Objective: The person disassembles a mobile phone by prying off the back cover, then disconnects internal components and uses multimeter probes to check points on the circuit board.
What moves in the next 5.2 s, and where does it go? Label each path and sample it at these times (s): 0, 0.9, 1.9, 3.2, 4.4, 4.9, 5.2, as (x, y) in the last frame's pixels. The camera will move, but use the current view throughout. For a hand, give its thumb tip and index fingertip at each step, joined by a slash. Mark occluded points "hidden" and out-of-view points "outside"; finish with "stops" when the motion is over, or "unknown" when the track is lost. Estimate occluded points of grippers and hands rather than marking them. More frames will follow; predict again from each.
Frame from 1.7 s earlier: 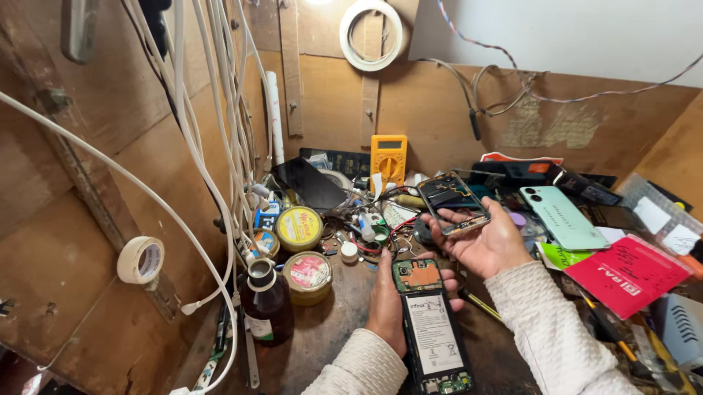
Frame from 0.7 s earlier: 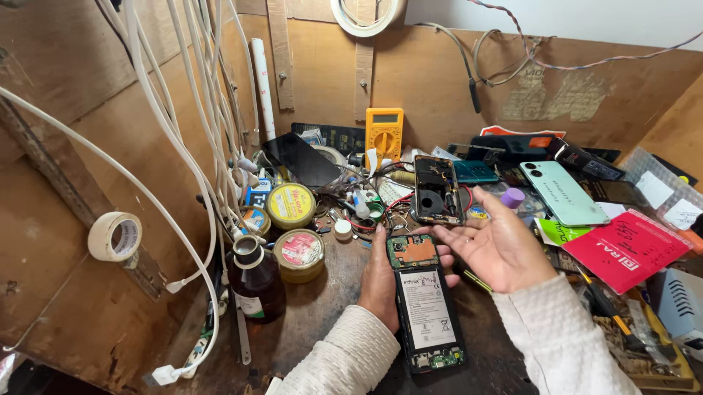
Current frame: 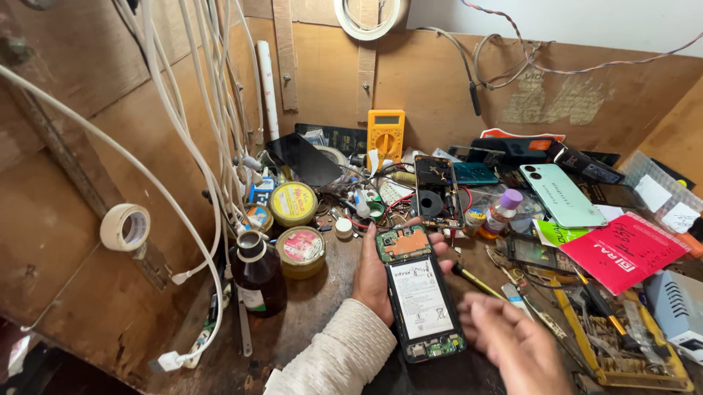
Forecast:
opened smartphone with exposed battery: (420, 293) (428, 302) (430, 299) (429, 309) stops
left hand: (370, 225)/(421, 218) (376, 227)/(437, 242) (412, 317)/(413, 281) (424, 353)/(416, 282) (407, 325)/(408, 282) (408, 323)/(413, 285) (409, 325)/(415, 291)
right hand: (485, 309)/(470, 300) (466, 335)/(452, 325) (464, 334)/(449, 332) (467, 339)/(453, 335) (469, 337)/(453, 332) (464, 333)/(457, 325) (464, 332)/(458, 326)

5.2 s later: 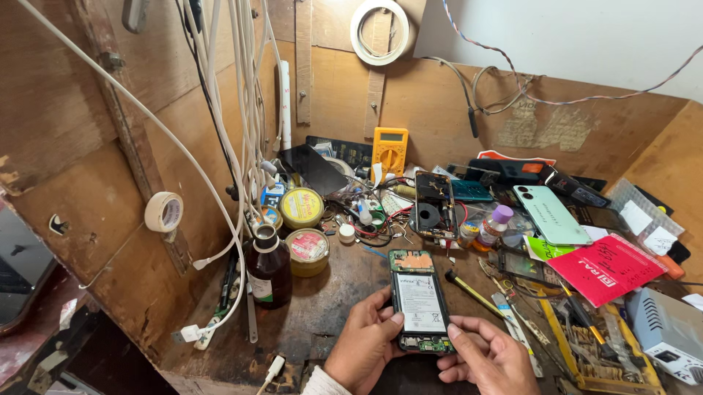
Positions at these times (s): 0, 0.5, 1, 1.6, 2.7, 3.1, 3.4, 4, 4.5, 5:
left hand: (403, 314)/(410, 286) (403, 317)/(386, 291) (399, 311)/(380, 288) (408, 238)/(402, 245) (356, 175)/(359, 173) (350, 200)/(353, 196) (372, 211)/(371, 209) (362, 231)/(362, 227) (365, 230)/(366, 226) (430, 226)/(407, 224)
right hand: (454, 327)/(448, 323) (447, 329)/(446, 320) (439, 323)/(448, 316) (442, 318)/(455, 317) (434, 210)/(431, 212) (411, 259)/(409, 265) (424, 277)/(421, 278) (421, 282)/(419, 284) (455, 270)/(456, 278) (454, 248)/(461, 257)

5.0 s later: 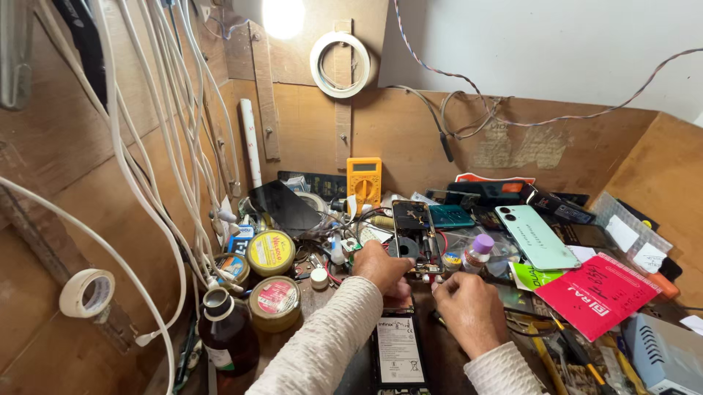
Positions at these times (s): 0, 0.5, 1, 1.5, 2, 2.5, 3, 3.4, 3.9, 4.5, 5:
hollow phone mid-frame: (416, 235) (400, 202) (378, 214) (378, 222) (371, 210) (365, 208) (388, 224) (442, 227) (458, 224) (453, 226) (441, 239)
black multimeter probe: hidden hidden hidden hidden hidden (435, 249) (446, 314) (428, 353) (433, 359) (432, 358) (433, 368)
left hand: (409, 263)/(385, 261) (383, 236)/(382, 238) (364, 238)/(368, 243) (365, 243)/(366, 247) (360, 233)/(361, 238) (353, 232)/(356, 236) (369, 250)/(370, 252) (422, 244)/(418, 245) (430, 243)/(430, 247) (423, 250)/(422, 247) (423, 266)/(417, 259)
right hand: (436, 286)/(445, 294) (440, 265)/(445, 271) (426, 240)/(433, 240) (423, 242)/(437, 234) (418, 236)/(442, 235) (432, 225)/(433, 246) (449, 329)/(448, 344) (426, 369)/(440, 381) (426, 369)/(441, 381) (424, 367)/(440, 374) (425, 372)/(437, 374)

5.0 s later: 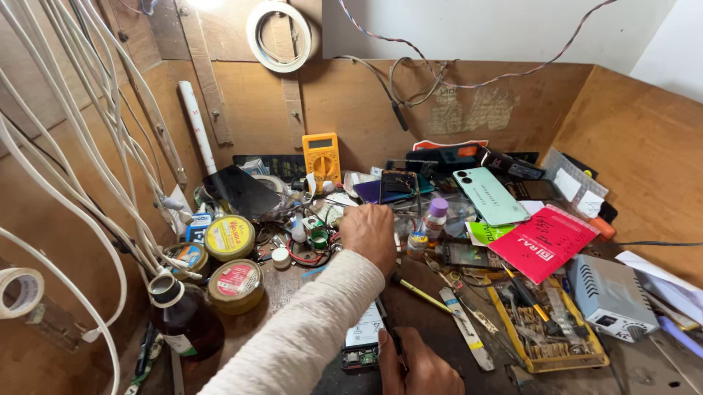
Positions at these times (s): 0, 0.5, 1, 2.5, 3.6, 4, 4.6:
black multimeter probe: (390, 329) (386, 320) (389, 322) (381, 312) (369, 296) (376, 298) (370, 300)
red multimeter probe: hidden (371, 243) (303, 180) (289, 307) (325, 308) (234, 329) hidden
left hand: (378, 235)/(372, 229) (351, 231)/(345, 223) (315, 180)/(321, 181) (291, 325)/(299, 306) (313, 309)/(305, 289) (289, 328)/(283, 292) (306, 301)/(305, 294)
right hand: (382, 334)/(395, 335) (387, 338)/(401, 330) (388, 336)/(398, 327) (347, 349)/(385, 305) (355, 311)/(351, 312) (368, 292)/(362, 310) (356, 327)/(358, 326)

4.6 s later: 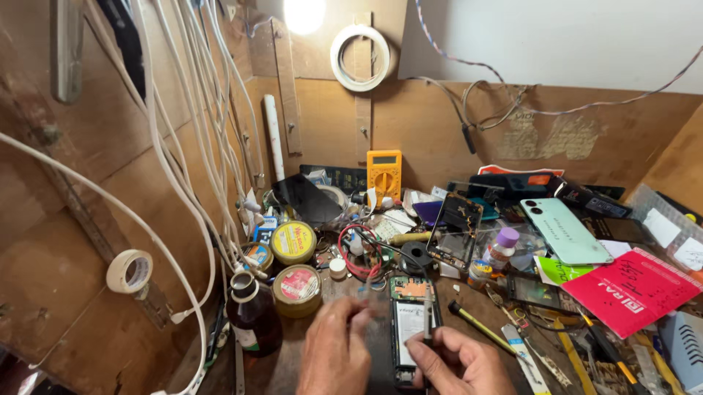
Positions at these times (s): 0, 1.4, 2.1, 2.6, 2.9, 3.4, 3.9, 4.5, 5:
black multimeter probe: (428, 324) (447, 323) (447, 326) (449, 326) (449, 325) (441, 326) (447, 328) stops
left hand: (366, 315)/(365, 308) (346, 249)/(343, 239) (371, 186)/(364, 181) (379, 177)/(373, 175) (376, 166)/(377, 164) (398, 193)/(392, 189) (390, 173)/(384, 179) stops
right hand: (413, 349)/(413, 349) (423, 347)/(424, 331) (419, 332)/(428, 330) (414, 336)/(423, 334) (416, 336)/(424, 333) (415, 334)/(423, 332) (415, 337)/(422, 334) stops

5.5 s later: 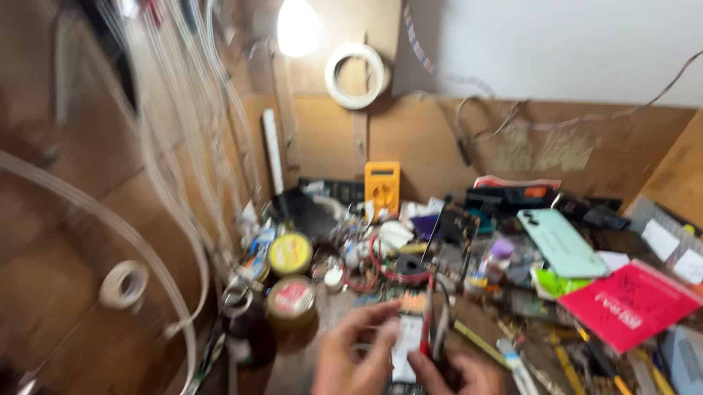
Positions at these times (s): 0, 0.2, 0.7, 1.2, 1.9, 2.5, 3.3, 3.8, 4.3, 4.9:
black multimeter probe: (442, 332) (424, 327) (440, 307) (429, 302) (464, 306) (456, 336) (445, 348) stops
red multimeter probe: (426, 327) (401, 329) (350, 302) (361, 303) (358, 328) (344, 338) (350, 344) stops
left hand: (397, 320)/(397, 307) (405, 345)/(412, 338) (360, 308)/(360, 299) (374, 311)/(374, 301) (359, 324)/(360, 315) (352, 343)/(349, 327) (363, 350)/(359, 336) stops
right hand: (416, 357)/(420, 344) (403, 359)/(409, 344) (424, 326)/(420, 315) (406, 322)/(405, 316) (447, 329)/(451, 327) (433, 351)/(432, 337) (423, 365)/(423, 352) stops

